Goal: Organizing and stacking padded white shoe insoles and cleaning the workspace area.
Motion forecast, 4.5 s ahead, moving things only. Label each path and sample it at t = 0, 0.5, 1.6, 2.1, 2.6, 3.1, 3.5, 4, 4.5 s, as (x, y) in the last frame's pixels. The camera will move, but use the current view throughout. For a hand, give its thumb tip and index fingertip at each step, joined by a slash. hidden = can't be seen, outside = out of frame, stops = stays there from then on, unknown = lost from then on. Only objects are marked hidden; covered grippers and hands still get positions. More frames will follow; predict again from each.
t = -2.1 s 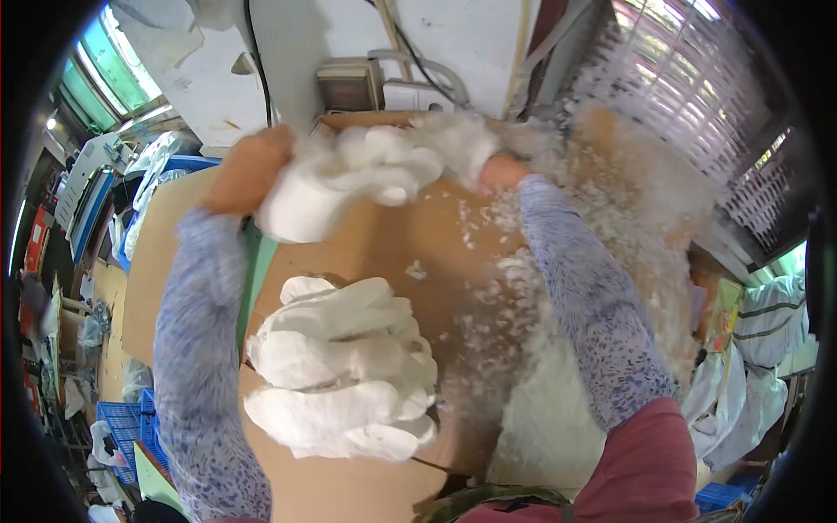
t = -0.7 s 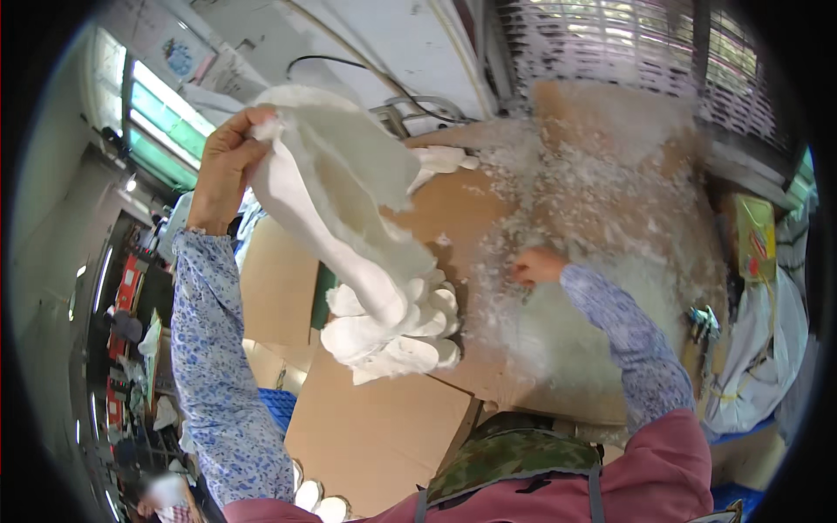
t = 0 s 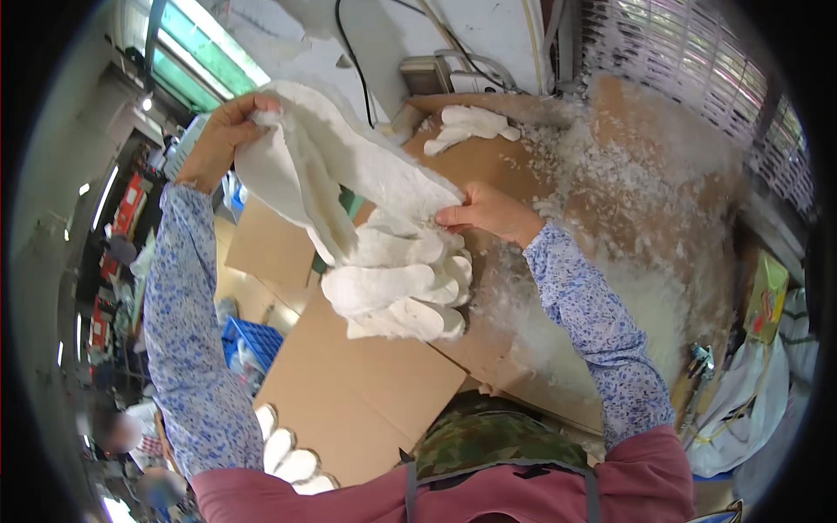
bunch of white padded insoles: (294, 177) (312, 188) (374, 258) stops
white insole with frayed end: (379, 163) (391, 155) (439, 203) (492, 277) (491, 299) (421, 364) (339, 394) (304, 425) (328, 439)
left hand: (257, 132)/(276, 108) (277, 137)/(293, 114) (320, 264)/(308, 248) (472, 237)/(474, 223) (461, 270)/(471, 257) (375, 332)/(390, 313) (310, 385)/(317, 370) (283, 429)/(285, 412) (333, 446)/(325, 435)
right hand: (438, 220)/(433, 212) (452, 230)/(442, 203) (447, 199)/(446, 203) (523, 206)/(515, 211) (494, 260)/(493, 268) (405, 308)/(404, 322) (315, 376)/(328, 380) (288, 400)/(298, 408) (284, 424)/(287, 416)

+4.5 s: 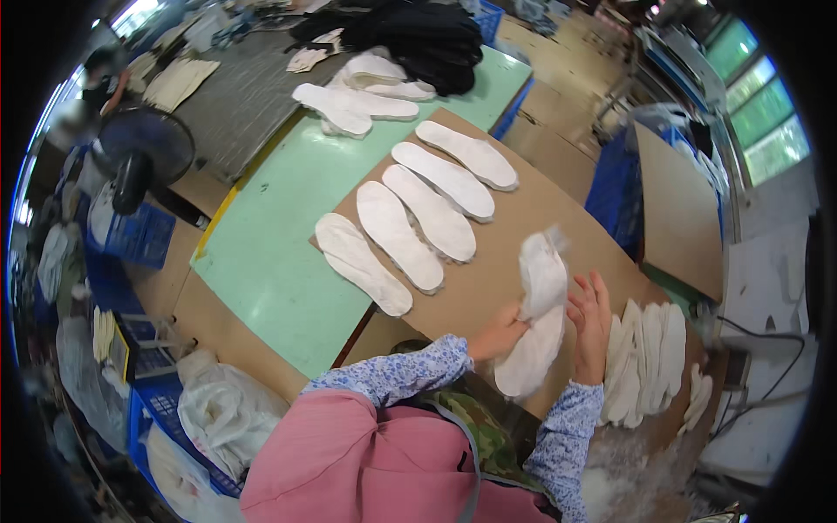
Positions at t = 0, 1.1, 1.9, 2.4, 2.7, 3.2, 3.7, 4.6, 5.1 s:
small bunch of white insoles: (697, 396) (697, 396) (700, 389) (719, 416) (703, 454) (674, 483) (690, 428) (724, 449) (703, 447)
white insole with red stamp: hidden hidden hidden hidden hidden hidden (689, 473) (696, 456) (696, 456)
left hand: (530, 322)/(538, 306) (610, 276)/(596, 285) (682, 327)/(681, 328) (697, 355)/(699, 360) (707, 432)/(714, 434) (689, 465)/(696, 467) (707, 429)/(707, 423) (740, 433)/(738, 437) (741, 439)/(737, 442)
right hand: (590, 290)/(585, 278) (624, 445)/(620, 443) (688, 406)/(700, 414) (719, 426)/(716, 422) (710, 456)/(709, 454) (698, 495)/(706, 477) (703, 470)/(707, 459) (663, 475)/(668, 471) (712, 495)/(715, 478)

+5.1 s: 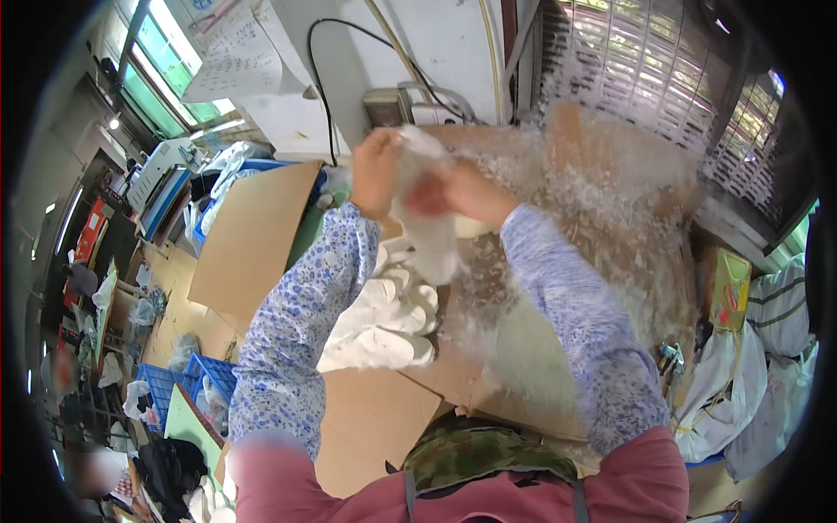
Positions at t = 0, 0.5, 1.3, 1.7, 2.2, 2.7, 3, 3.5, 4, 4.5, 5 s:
small bunch of white insoles: (426, 209) (364, 182) (370, 177) (426, 135) (453, 200) (432, 155) (357, 149) (313, 180) (409, 155) (490, 212) (486, 160)
white insole with red stamp: (446, 211) (446, 211) (446, 211) (446, 211) (446, 211) (446, 211) (446, 211) (444, 143) (509, 195) (616, 252) (553, 206)
left hand: (396, 137)/(406, 138) (332, 145)/(336, 139) (349, 134)/(360, 129) (435, 153)/(431, 115) (425, 124)/(435, 129) (375, 86)/(386, 75) (300, 95)/(315, 87) (277, 141)/(295, 138) (370, 93)/(373, 89) (489, 128)/(480, 100) (462, 118)/(463, 96)
right hand: (473, 180)/(449, 182) (493, 224)/(496, 215) (464, 143)/(456, 143) (452, 124)/(439, 122) (449, 89)/(446, 67) (449, 196)/(449, 192) (475, 255)/(478, 253) (469, 148)/(468, 148) (474, 140)/(460, 125) (507, 135)/(502, 107) (539, 246)/(539, 230)

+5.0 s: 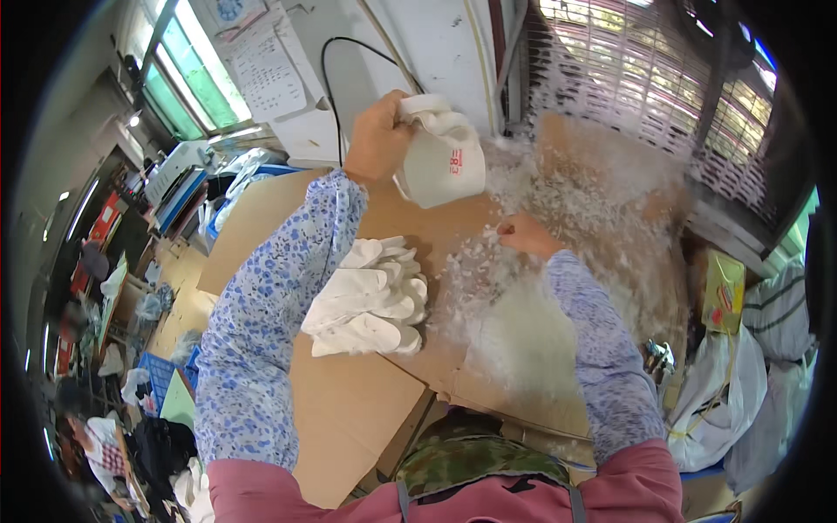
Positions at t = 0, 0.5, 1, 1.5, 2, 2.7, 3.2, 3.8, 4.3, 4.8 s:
small bunch of white insoles: (425, 150) (415, 197) (387, 232) (326, 322) (324, 300) (338, 305) (332, 299) hidden hidden hidden
white insole with red stamp: (445, 160) (437, 193) (412, 223) (336, 319) (306, 291) (328, 293) (330, 278) stops
large pile of white insoles: (369, 298) (369, 298) (369, 298) (369, 298) (369, 298) (347, 296) (344, 284) stops
fluff-covered cardboard sheet: (569, 281) (569, 281) (569, 281) (569, 281) (569, 281) (569, 281) (563, 285) (541, 275) (557, 261) (555, 244)
left hand: (406, 119)/(408, 102) (391, 137)/(397, 118) (359, 178)/(365, 157) (292, 293)/(293, 281) (288, 331)/(276, 325) (337, 347)/(327, 345) (428, 381)/(418, 353) (478, 253)/(479, 233) (473, 269)/(463, 244) (452, 176)/(441, 163)
right hand: (497, 236)/(498, 223) (471, 227)/(466, 211) (382, 182)/(376, 143) (385, 341)/(374, 325) (360, 289)/(354, 269) (346, 256)/(361, 251) (475, 372)/(465, 361) (492, 305)/(483, 290) (512, 280)/(499, 264) (589, 276)/(589, 264)

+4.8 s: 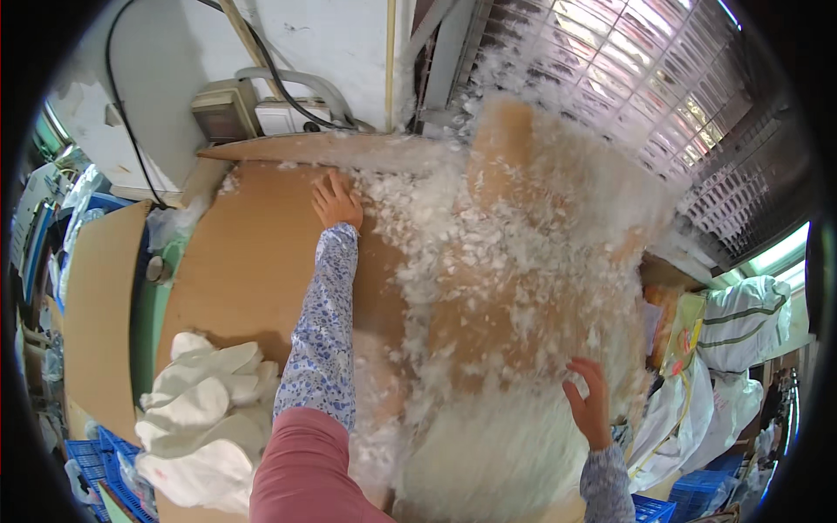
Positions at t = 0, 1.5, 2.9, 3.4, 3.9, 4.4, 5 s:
fluff-covered cardboard sheet: (523, 327) (542, 320) (532, 301) stops
clump of white down fluff: hidden hidden (648, 149) (592, 117) (500, 83) (600, 120) (605, 135)
left hand: (354, 190)/(337, 170) (468, 199)/(498, 171) (437, 316)/(462, 305) (428, 340)/(451, 330) (418, 346)/(442, 338) (425, 350)/(445, 347) (441, 371)/(457, 368)
right hand: (570, 384)/(574, 368) (621, 272)/(640, 254) (638, 139)/(648, 140) (580, 108)/(618, 123) (488, 93)/(518, 89) (597, 122)/(604, 125) (601, 124)/(592, 128)

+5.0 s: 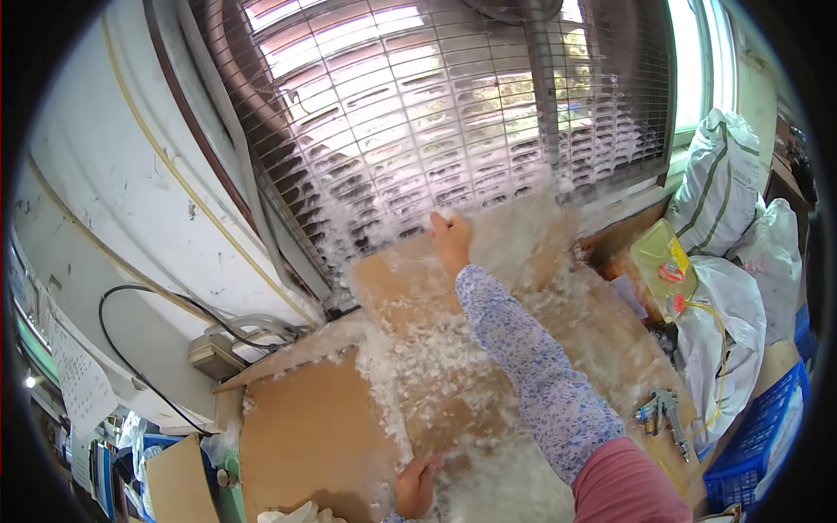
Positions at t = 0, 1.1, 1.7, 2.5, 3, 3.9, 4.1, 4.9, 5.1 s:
clump of white down fluff: (443, 216) (556, 176) (513, 198) (504, 188) (547, 173) (501, 235) (441, 291) (471, 334) (489, 318)
left hand: (427, 470)/(438, 462) (421, 485)/(435, 475) (417, 491)/(429, 481) (428, 491)/(442, 482) (427, 495)/(440, 487) (422, 500)/(436, 490) (410, 492)/(424, 480) (451, 363)/(457, 343) (444, 363)/(452, 340)
right hand: (432, 213)/(433, 219) (544, 173)/(555, 168) (501, 199)/(511, 201) (494, 180)/(491, 182) (539, 171)/(551, 171) (496, 240)/(500, 226) (449, 300)/(442, 287) (486, 348)/(485, 323) (554, 287)/(562, 267)

